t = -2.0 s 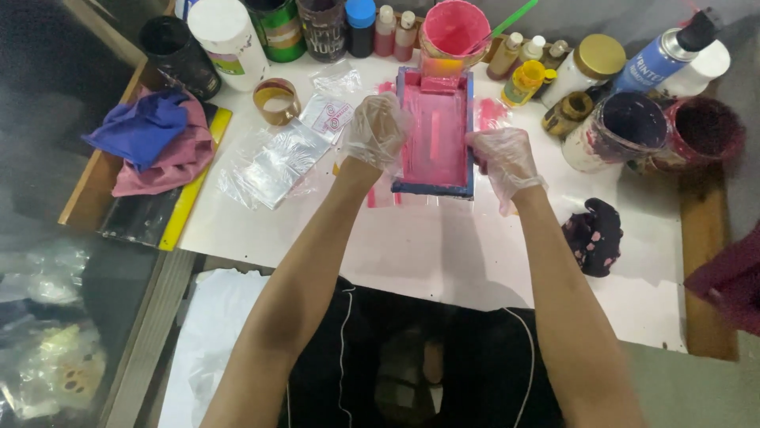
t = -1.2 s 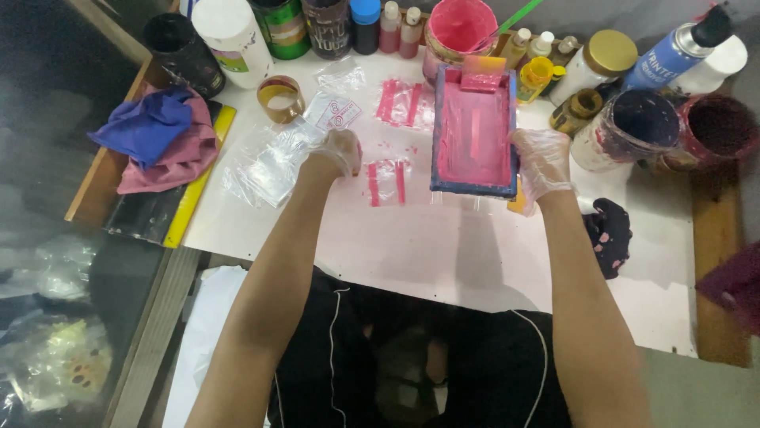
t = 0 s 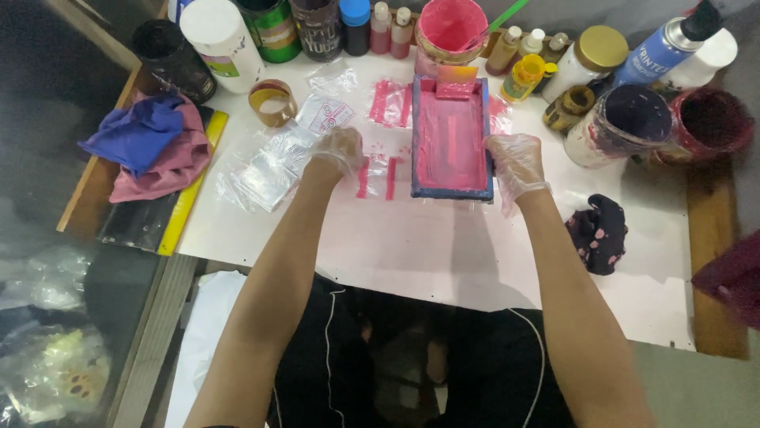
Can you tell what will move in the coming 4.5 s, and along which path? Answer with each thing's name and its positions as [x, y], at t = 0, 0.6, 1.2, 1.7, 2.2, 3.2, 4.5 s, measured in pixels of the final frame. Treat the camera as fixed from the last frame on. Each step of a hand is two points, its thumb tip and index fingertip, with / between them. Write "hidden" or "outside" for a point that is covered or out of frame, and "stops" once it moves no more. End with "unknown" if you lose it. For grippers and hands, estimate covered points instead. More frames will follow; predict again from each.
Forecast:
blue screen-printing frame with pink ink: [452, 139] [465, 133] [472, 133] [471, 133] [473, 133] [493, 131] [444, 138]
small orange squeegee: [457, 81] [472, 77] [481, 75] [478, 77] [479, 77] [502, 73] [445, 78]
clear plastic sheet with pink stripes: [388, 177] [390, 176] [391, 176] [388, 176] [389, 175] [436, 183] hidden
left hand: [359, 149]/[352, 148] [358, 148]/[354, 149] [351, 140]/[352, 144] [352, 139]/[347, 136] [346, 131]/[341, 129] [431, 203]/[420, 163] [427, 119]/[413, 105]
right hand: [485, 144]/[488, 145] [497, 141]/[499, 141] [506, 139]/[506, 138] [505, 141]/[505, 141] [506, 142]/[508, 141] [520, 136]/[543, 130] [478, 133]/[479, 145]

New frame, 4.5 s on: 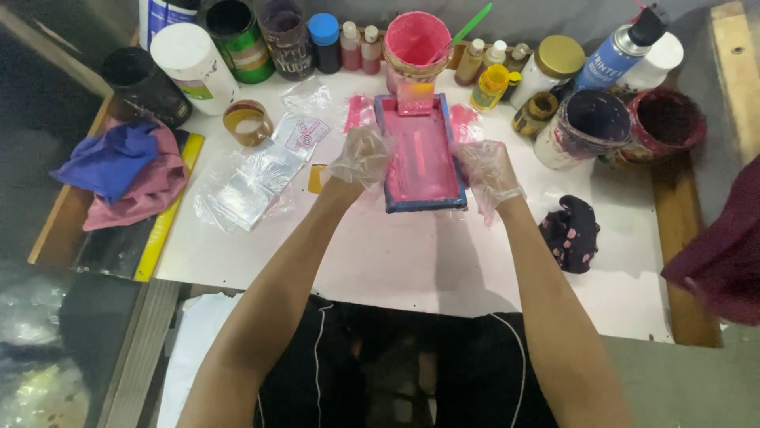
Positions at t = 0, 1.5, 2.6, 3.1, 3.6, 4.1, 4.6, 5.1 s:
blue screen-printing frame with pink ink: [419, 153] [425, 183] [421, 172] [422, 174] [420, 171] [439, 159] [441, 168] [401, 192]
small orange squeegee: [416, 96] [437, 131] [441, 137] [444, 133] [438, 134] [460, 116] [462, 127] [417, 148]
left hand: [402, 137]/[388, 123] [415, 158]/[404, 142] [401, 157]/[400, 137] [397, 158]/[400, 143] [396, 150]/[401, 136] [398, 149]/[405, 139] [410, 161]/[406, 154] [387, 182]/[379, 159]
right hand: [451, 148]/[453, 159] [442, 146]/[445, 135] [451, 144]/[452, 136] [454, 145]/[455, 135] [442, 144]/[443, 134] [469, 125]/[469, 118] [469, 136]/[473, 128] [420, 154]/[423, 149]

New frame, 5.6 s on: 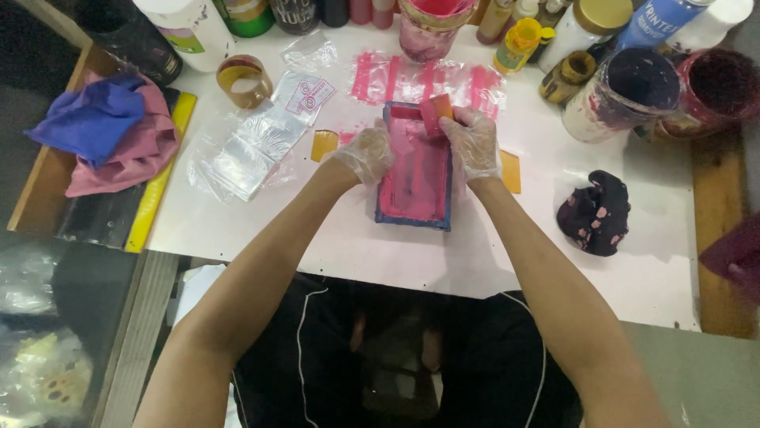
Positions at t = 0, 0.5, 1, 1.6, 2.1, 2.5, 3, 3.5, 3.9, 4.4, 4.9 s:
blue screen-printing frame with pink ink: [416, 165] [418, 162] [418, 165] [431, 155] [465, 135] [424, 158] [415, 164] stops
small orange squeegee: [436, 114] [440, 110] [441, 111] [457, 100] [496, 84] [444, 110] [433, 116] stops
left hand: [394, 148]/[384, 124] [403, 144]/[393, 123] [392, 148]/[386, 139] [405, 136]/[397, 131] [429, 119]/[422, 126] [399, 152]/[400, 136] [406, 145]/[388, 132] [395, 152]/[382, 131] [388, 161]/[383, 149] [388, 155]/[384, 143] [388, 159]/[380, 141]
right hand: [434, 120]/[440, 112] [440, 118]/[446, 110] [434, 119]/[443, 111] [456, 108]/[462, 104] [498, 92]/[494, 88] [448, 116]/[451, 110] [434, 122]/[438, 114] stops

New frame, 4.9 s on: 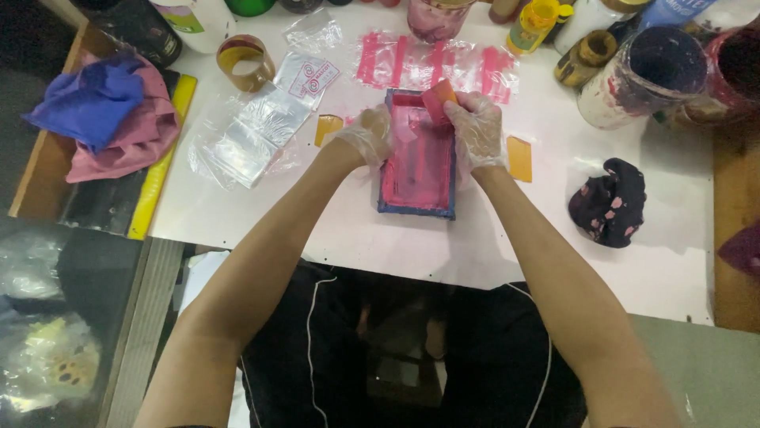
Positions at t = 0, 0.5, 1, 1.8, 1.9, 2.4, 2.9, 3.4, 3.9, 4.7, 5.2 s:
small orange squeegee: [439, 100] [442, 98] [440, 100] [441, 103] [442, 103] [440, 102] [441, 105] [436, 107] [424, 107] [422, 126] [418, 144]
left hand: [392, 149]/[384, 129] [396, 147]/[389, 128] [396, 139]/[387, 125] [406, 138]/[388, 123] [401, 130]/[387, 115] [398, 133]/[394, 108] [403, 140]/[392, 104] [396, 183]/[395, 107] [395, 182]/[390, 99] [386, 176]/[386, 101] [378, 165]/[390, 104]
right hand: [442, 105]/[449, 97] [446, 102]/[451, 95] [443, 105]/[448, 98] [443, 103]/[447, 98] [443, 105]/[447, 98] [444, 108]/[446, 101] [443, 108]/[446, 100] [442, 109]/[445, 101] [436, 112]/[437, 112] [425, 130]/[440, 130] [431, 131]/[436, 149]

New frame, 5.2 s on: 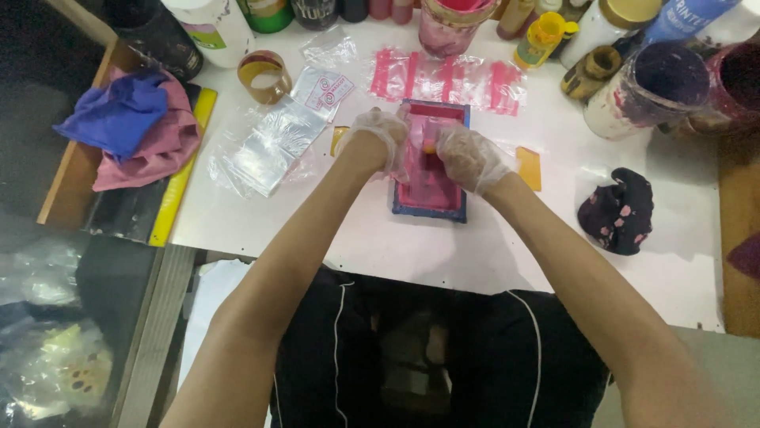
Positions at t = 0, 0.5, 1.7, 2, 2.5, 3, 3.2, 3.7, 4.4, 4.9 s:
small orange squeegee: [430, 151] [429, 144] [432, 177] [433, 134] [426, 157] [429, 185] [433, 178] [431, 127] [427, 161] [432, 134]
left hand: [393, 171]/[404, 112] [394, 172]/[401, 135] [395, 164]/[399, 146] [393, 164]/[398, 150] [396, 160]/[399, 146] [387, 171]/[401, 126] [397, 183]/[403, 114] [399, 167]/[401, 139] [397, 169]/[398, 140] [395, 161]/[396, 145]
right hand: [442, 138]/[447, 156] [432, 148]/[444, 144] [431, 182]/[435, 178] [436, 143]/[445, 139] [434, 156]/[442, 152] [443, 192]/[448, 190] [443, 185]/[450, 180] [442, 127]/[445, 129] [432, 171]/[444, 158] [436, 149]/[446, 141]

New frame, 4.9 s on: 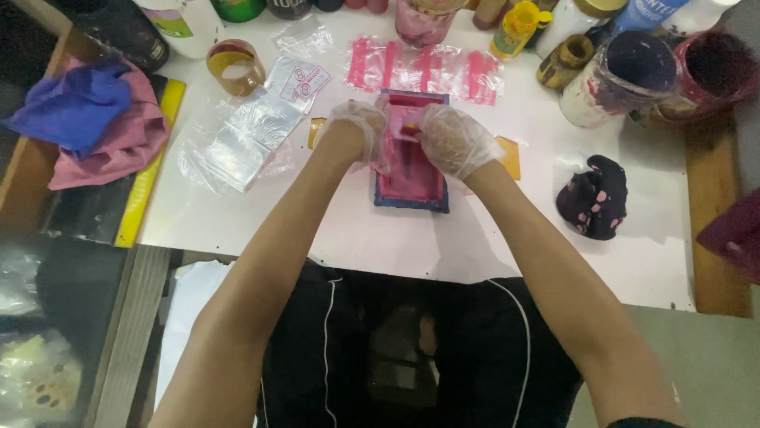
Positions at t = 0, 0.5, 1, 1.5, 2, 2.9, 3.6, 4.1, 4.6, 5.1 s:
small orange squeegee: [411, 130] [400, 148] [403, 157] [413, 113] [409, 150] [409, 123] [406, 165] [415, 116] [403, 152] [402, 116]
left hand: [374, 154]/[374, 139] [383, 175]/[380, 103] [383, 175]/[378, 118] [384, 170]/[381, 138] [378, 160]/[378, 136] [389, 148]/[381, 133] [390, 141]/[380, 137] [382, 160]/[381, 139] [384, 163]/[381, 132] [383, 141]/[384, 141]
right hand: [415, 144]/[425, 136] [402, 157]/[412, 152] [410, 163]/[422, 163] [418, 111]/[427, 113] [414, 154]/[420, 148] [415, 117]/[424, 114] [416, 171]/[421, 171] [417, 127]/[423, 127] [405, 157]/[413, 160] [409, 124]/[412, 119]

